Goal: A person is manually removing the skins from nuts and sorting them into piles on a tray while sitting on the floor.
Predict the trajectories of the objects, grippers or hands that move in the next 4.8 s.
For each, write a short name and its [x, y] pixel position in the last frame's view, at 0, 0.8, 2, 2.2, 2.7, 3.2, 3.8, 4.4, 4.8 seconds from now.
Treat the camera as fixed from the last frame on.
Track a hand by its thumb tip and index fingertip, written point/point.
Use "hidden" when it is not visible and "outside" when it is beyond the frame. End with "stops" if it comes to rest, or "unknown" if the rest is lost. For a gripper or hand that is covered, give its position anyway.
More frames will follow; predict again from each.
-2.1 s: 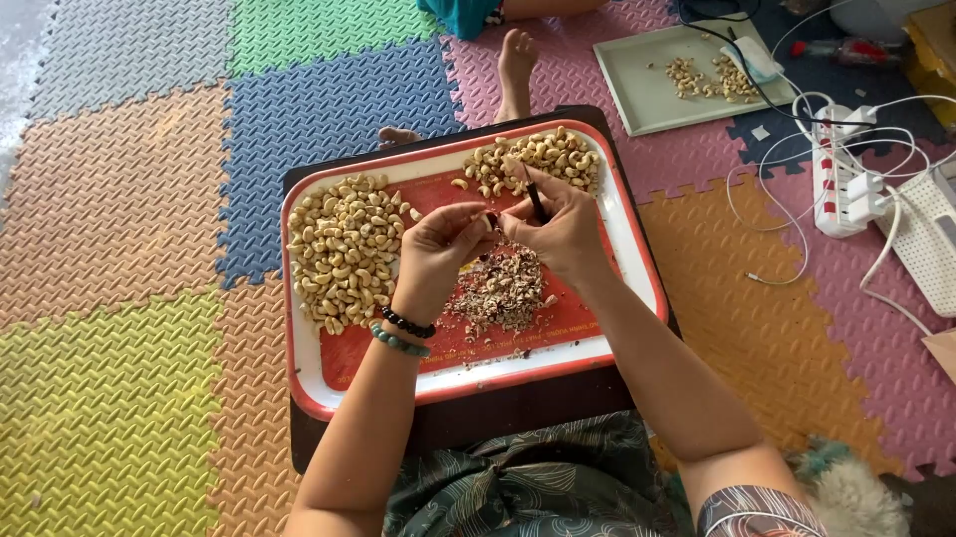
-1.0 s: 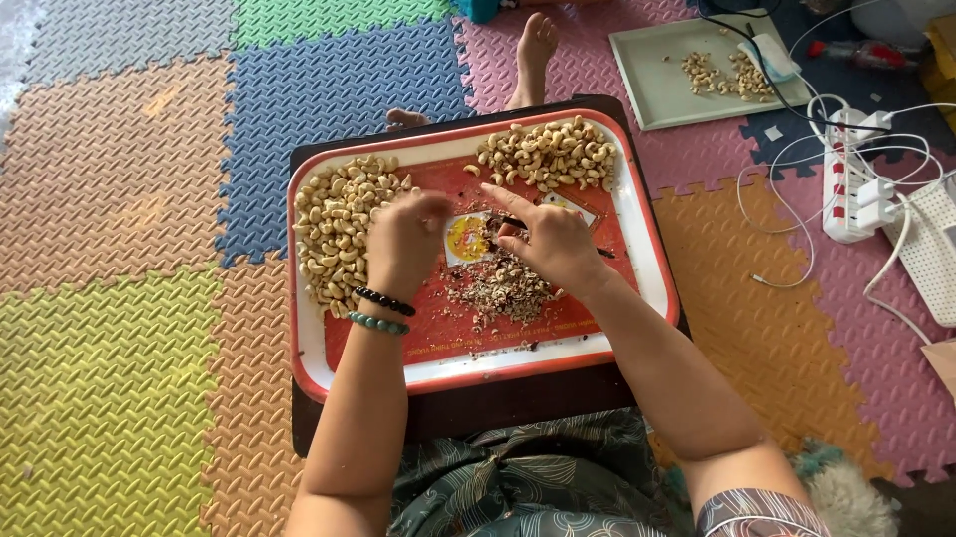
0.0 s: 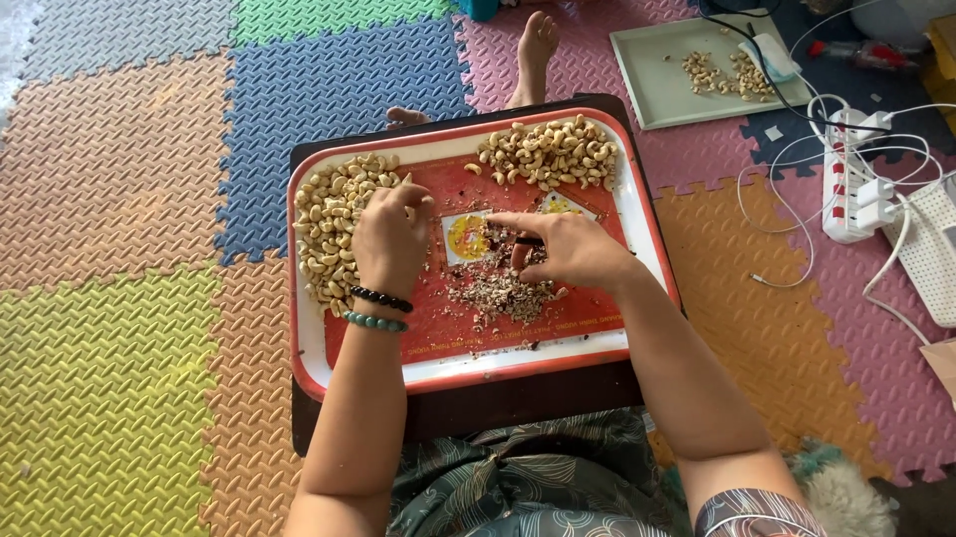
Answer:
small black-handled knife: [533, 242] [547, 205] [554, 200] [554, 203] [554, 198] [551, 199] [575, 191] [553, 206] [547, 215]
cashew nut: [474, 169] [474, 169] [474, 169] [474, 169] [474, 169] [474, 169] [469, 175] [466, 180] [498, 190]
left hand: [429, 205]/[428, 198] [503, 223]/[500, 218] [493, 209]/[495, 198] [501, 211]/[497, 201] [491, 208]/[491, 198] [499, 210]/[489, 193] [465, 188]/[488, 161] [454, 178]/[462, 174] [487, 190]/[495, 180]
right hand: [526, 283]/[491, 214] [509, 225]/[518, 143] [502, 212]/[541, 126] [510, 209]/[541, 132] [521, 202]/[539, 129] [508, 212]/[533, 136] [548, 170]/[552, 135] [519, 200]/[508, 173] [503, 199]/[494, 171]

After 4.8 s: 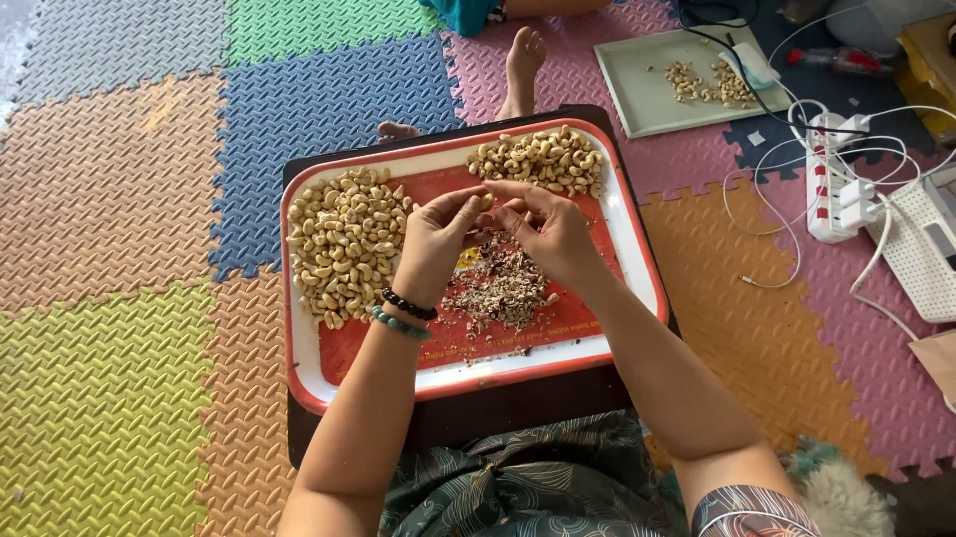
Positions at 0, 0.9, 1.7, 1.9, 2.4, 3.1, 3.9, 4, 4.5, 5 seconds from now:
left hand: [476, 198]/[484, 189] [481, 203]/[478, 177] [490, 210]/[482, 182] stops

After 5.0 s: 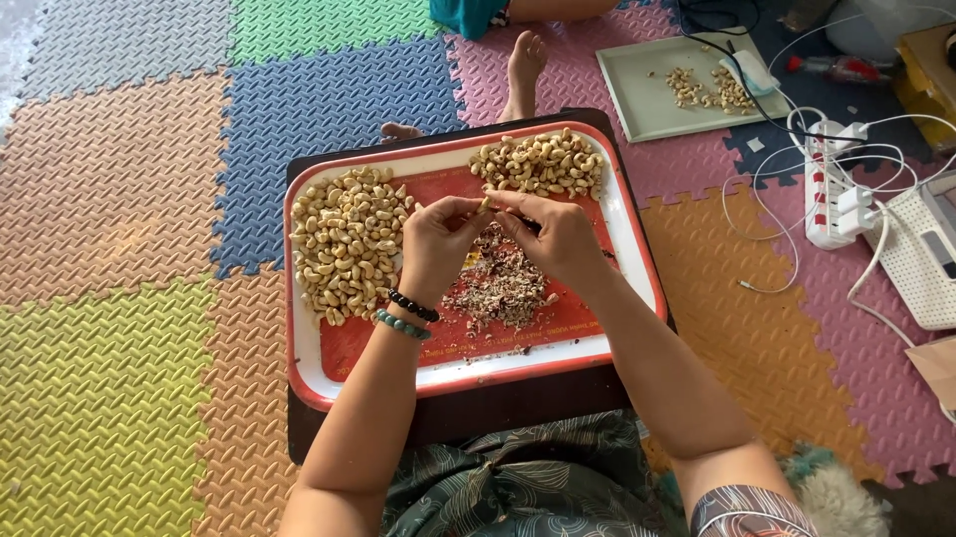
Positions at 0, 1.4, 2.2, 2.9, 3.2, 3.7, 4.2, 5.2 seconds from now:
small black-handled knife: [532, 225] [560, 195] [561, 196] [544, 212] [540, 218] stops
left hand: [490, 217]/[483, 205] [477, 198]/[495, 187] [469, 193]/[484, 183] [485, 201]/[485, 182] [485, 200]/[487, 181] [481, 201]/[484, 188] [479, 193]/[480, 183] [490, 201]/[486, 178]
right hand: [493, 212]/[487, 194] [532, 186]/[524, 174] [533, 184]/[525, 173] [514, 205]/[503, 188] [505, 213]/[495, 196] [501, 210]/[490, 200] [495, 199]/[486, 189] [493, 212]/[494, 188]

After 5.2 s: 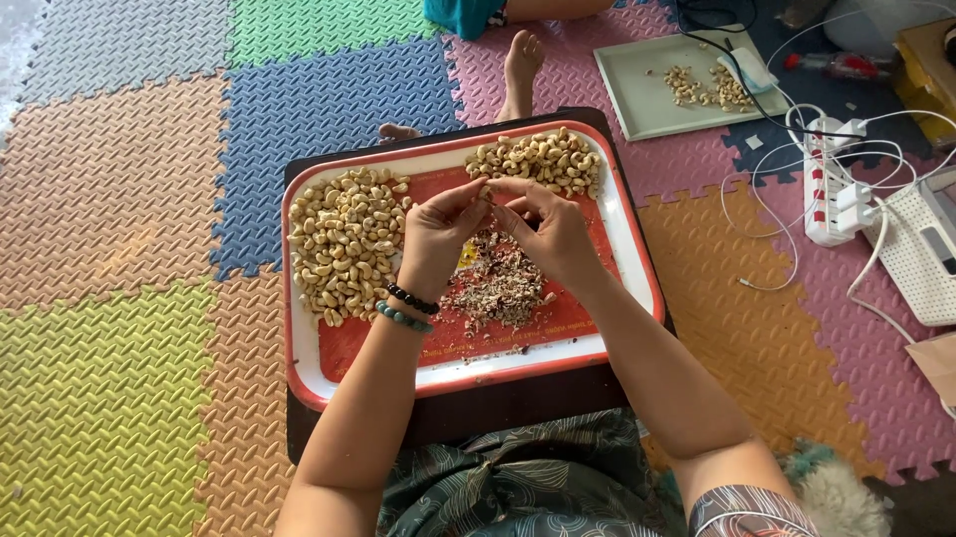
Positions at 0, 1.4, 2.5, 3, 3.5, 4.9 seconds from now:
left hand: [486, 201]/[482, 178] [482, 203]/[484, 186] [486, 205]/[486, 188] [476, 199]/[491, 191] [430, 205]/[438, 199] [474, 192]/[475, 187]
right hand: [490, 212]/[490, 188] [491, 203]/[483, 185] [488, 209]/[483, 183] [496, 200]/[488, 183] [511, 190]/[502, 175] [507, 205]/[494, 184]

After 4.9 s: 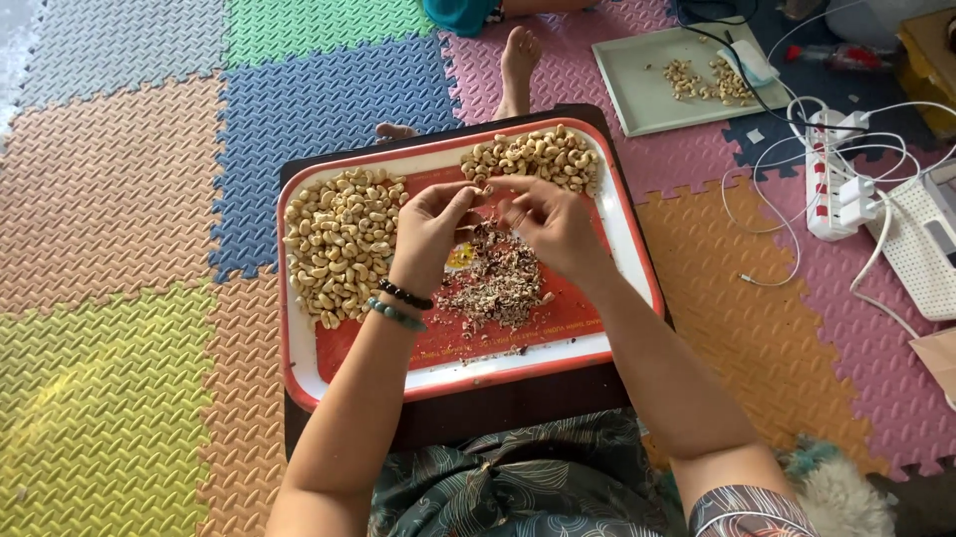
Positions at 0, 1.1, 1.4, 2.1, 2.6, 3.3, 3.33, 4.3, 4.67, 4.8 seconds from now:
cashew nut: [481, 186] [476, 203] stops
left hand: [470, 192]/[471, 187] [477, 206]/[481, 197] [479, 210]/[476, 195] [482, 218]/[476, 204] [472, 205]/[476, 192] [469, 199]/[478, 196] [468, 199]/[478, 195] [474, 204]/[483, 198] [465, 196]/[484, 205] [467, 197]/[483, 208]
right hand: [503, 205]/[489, 184] [490, 209]/[477, 189] [482, 208]/[472, 186] [491, 210]/[477, 192] [486, 210]/[474, 187] [493, 204]/[479, 187] [492, 203]/[478, 185] [494, 194]/[486, 186] [484, 207]/[477, 187] [485, 209]/[476, 187]

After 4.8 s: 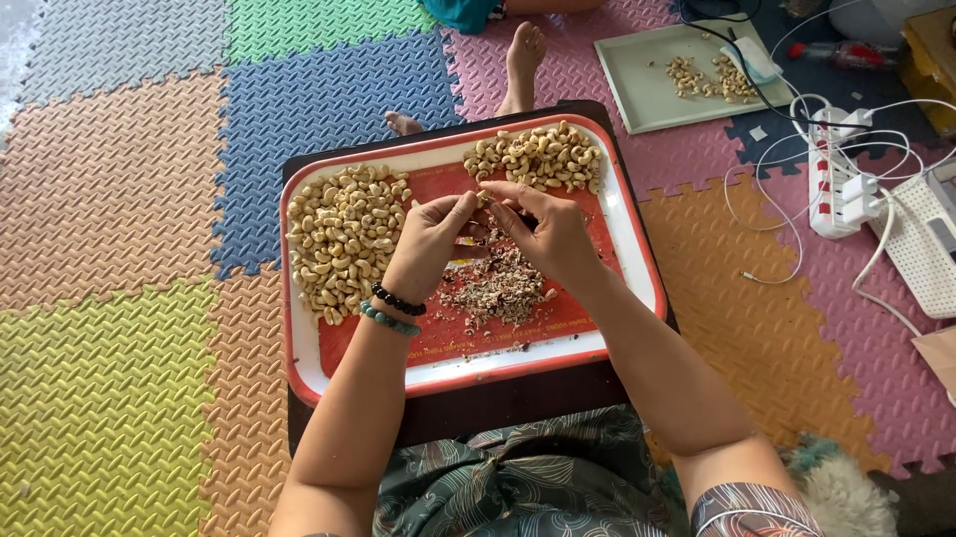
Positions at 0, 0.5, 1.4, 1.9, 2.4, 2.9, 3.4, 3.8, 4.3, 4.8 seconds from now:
small black-handled knife: [529, 219] [526, 225] [583, 198] [540, 191] [532, 202] [548, 200] [533, 218] stops
cashew nut: [481, 197] [474, 197] [451, 178] stops
cashew nut: hidden hidden hidden [510, 196] [498, 208] [482, 189] stops
left hand: [471, 192]/[486, 204] [468, 189]/[484, 202] [452, 200]/[440, 177] [482, 216]/[491, 182] [492, 212]/[497, 195] [478, 199]/[472, 182] [482, 202]/[475, 187] [486, 203]/[478, 191] [489, 207]/[481, 193] [478, 200]/[481, 188]
right hand: [489, 204]/[480, 182] [485, 205]/[473, 189] [541, 185]/[535, 141] [502, 207]/[507, 159] [496, 212]/[497, 159] [522, 184]/[509, 158] [486, 201]/[480, 173] [490, 201]/[481, 179] stops

